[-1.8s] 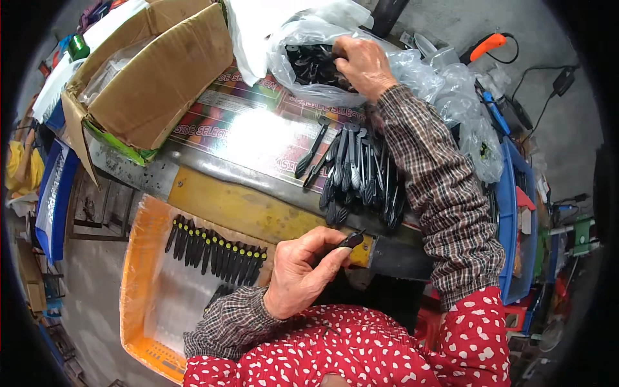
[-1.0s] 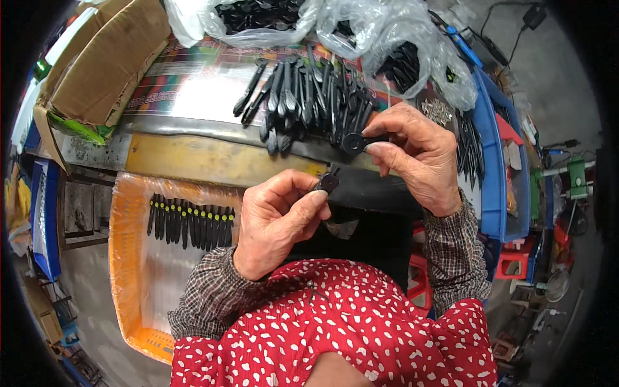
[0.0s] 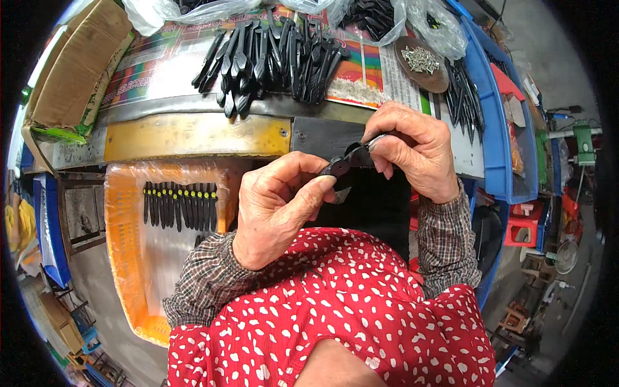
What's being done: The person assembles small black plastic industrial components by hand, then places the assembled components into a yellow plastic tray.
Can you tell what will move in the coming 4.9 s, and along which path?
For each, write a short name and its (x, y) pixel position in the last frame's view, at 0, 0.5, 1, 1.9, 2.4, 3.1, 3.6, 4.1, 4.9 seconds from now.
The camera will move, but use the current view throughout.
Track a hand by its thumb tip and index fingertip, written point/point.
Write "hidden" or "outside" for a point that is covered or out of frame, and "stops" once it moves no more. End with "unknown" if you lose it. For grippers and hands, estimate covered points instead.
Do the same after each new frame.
black plastic handle with round head: (338, 168) (340, 178) (342, 185) (343, 189) (351, 195) (356, 193) (357, 166) (354, 151) (354, 153)
black plastic disc piece with short stem: (362, 153) (359, 168) (359, 174) (359, 181) (364, 181) (370, 179) (371, 151) (367, 138) (365, 139)
left hand: (327, 181)/(330, 175) (331, 191)/(332, 187) (330, 195)/(333, 187) (336, 202)/(336, 189) (347, 202)/(349, 204) (353, 198)/(353, 202) (350, 174)/(352, 175) (348, 161)/(348, 162) (349, 161)/(346, 164)
right hand: (372, 144)/(369, 140) (365, 163)/(365, 155) (363, 179)/(363, 163) (364, 186)/(363, 168) (359, 174)/(356, 177) (364, 176)/(360, 178) (429, 106)/(434, 96) (416, 90)/(427, 70) (430, 94)/(432, 88)

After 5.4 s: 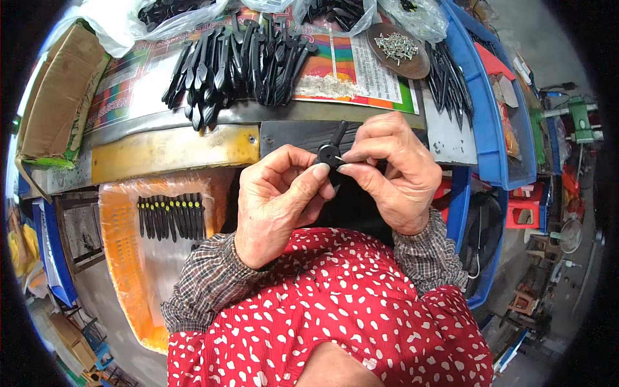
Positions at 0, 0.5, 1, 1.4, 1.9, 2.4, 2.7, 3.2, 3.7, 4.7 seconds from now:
black plastic handle with round head: (326, 158) (316, 160) (310, 155) (314, 154) (318, 154) (315, 154) (318, 157) (332, 170) (318, 167) (326, 174)
black plastic disc piece with short stem: (337, 139) (331, 143) (322, 136) (328, 135) (332, 134) (330, 133) (330, 137) (340, 157) (333, 147) (335, 161)
small metal pin: (339, 159) (327, 162) (314, 154) hidden hidden hidden hidden (336, 168) (334, 170) (330, 172)
left hand: (320, 168)/(320, 171) (315, 173)/(315, 169) (311, 171)/(307, 163) (312, 168)/(307, 159) (318, 165)/(317, 163) (320, 165)/(319, 168) (317, 168)/(317, 169) (327, 182)/(331, 185) (319, 178)/(318, 176) (321, 185)/(319, 185)
right hand: (346, 168)/(354, 154) (333, 171)/(342, 159) (322, 163)/(332, 154) (325, 161)/(334, 152) (323, 154)/(326, 135) (320, 148)/(321, 150) (330, 143)/(321, 142) (335, 137)/(330, 157) (324, 162)/(321, 154) (333, 144)/(326, 160)

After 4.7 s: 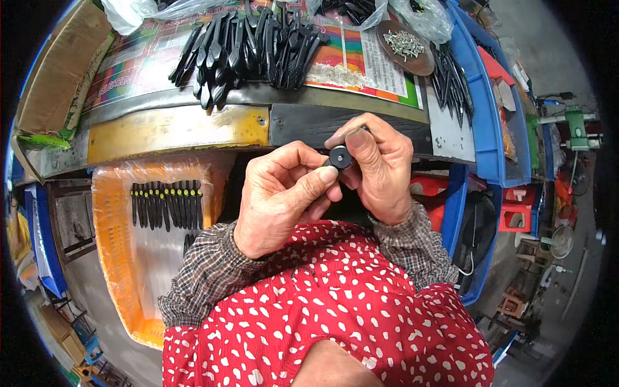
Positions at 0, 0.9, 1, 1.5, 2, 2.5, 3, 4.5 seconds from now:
black plastic handle with round head: (336, 160) (324, 155) (324, 154) (332, 159) (332, 160) (323, 157) (330, 156) (332, 161)
black plastic disc piece with short stem: (345, 147) (341, 136) (341, 135) (347, 141) (341, 149) (340, 137) (345, 138) (343, 147)
right hand: (346, 129)/(336, 146) (332, 149)/(328, 143) (335, 148)/(331, 142) (343, 139)/(333, 139) (342, 131)/(333, 147) (335, 146)/(328, 140) (342, 139)/(331, 136) (346, 136)/(334, 132)

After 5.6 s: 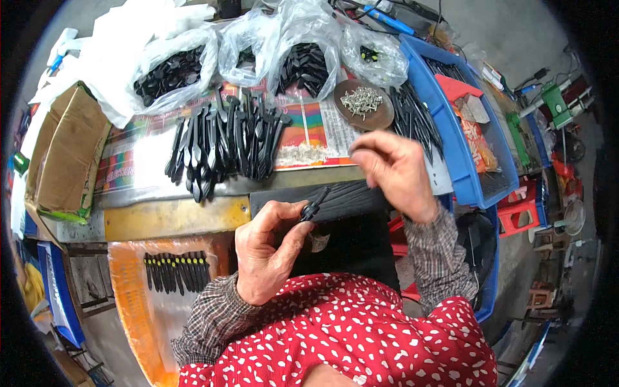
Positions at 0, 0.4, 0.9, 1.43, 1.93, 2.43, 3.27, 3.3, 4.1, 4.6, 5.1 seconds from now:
black plastic handle with round head: (306, 214) (307, 203) (306, 206) (303, 201) (308, 214) (307, 223) stops
black plastic disc piece with short stem: (317, 202) (318, 190) (317, 194) (313, 187) (316, 198) (316, 207) (317, 213) (317, 213) (320, 215) (317, 214) (315, 211)
black round cap with yellow dot: hidden hidden hidden (367, 55) (337, 205) (325, 229) (315, 232) (315, 232) (317, 230) (313, 229) (311, 226)
left hand: (304, 226)/(303, 212) (304, 216)/(305, 201) (304, 217)/(304, 200) (300, 213)/(299, 202) (303, 224)/(303, 211) (303, 232)/(303, 219) (302, 240)/(306, 227) stops
right hand: (355, 157)/(356, 153) (381, 58)/(382, 55) (363, 58)/(366, 52) (368, 59)/(370, 53) (339, 209)/(343, 196) (326, 234)/(328, 220) (318, 235)/(319, 221) (318, 235)/(319, 220) (319, 233)/(334, 201) (315, 228)/(332, 196) (312, 227)/(323, 204)

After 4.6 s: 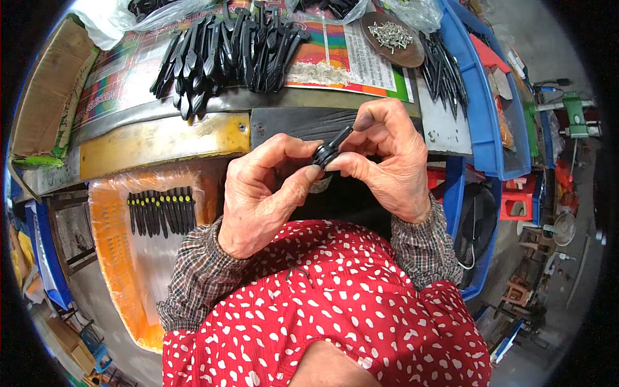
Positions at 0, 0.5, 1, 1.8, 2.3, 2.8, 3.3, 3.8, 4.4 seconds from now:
black plastic disc piece with short stem: (337, 141) (335, 137) (331, 132) stops
left hand: (314, 173)/(319, 157) (314, 171)/(316, 153) (309, 165)/(313, 148) (306, 169)/(312, 150) (305, 170)/(312, 150) (307, 170)/(313, 148) stops
right hand: (332, 158)/(358, 122) (329, 156)/(344, 131) (326, 157)/(340, 137) (323, 164)/(340, 138) (318, 165)/(339, 140) (322, 160)/(339, 139) (317, 153)/(336, 145) (312, 153)/(335, 150) (312, 159)/(353, 89)

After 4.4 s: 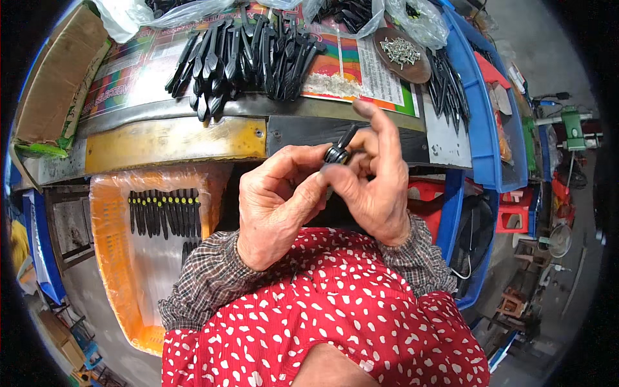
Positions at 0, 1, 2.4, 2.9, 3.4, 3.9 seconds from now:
left hand: (324, 176)/(329, 156) (319, 179)/(318, 152) stops
right hand: (327, 167)/(366, 103) (329, 170)/(344, 150) (326, 164)/(338, 151) (325, 167)/(338, 154) (327, 167)/(335, 153) (331, 161)/(333, 160)

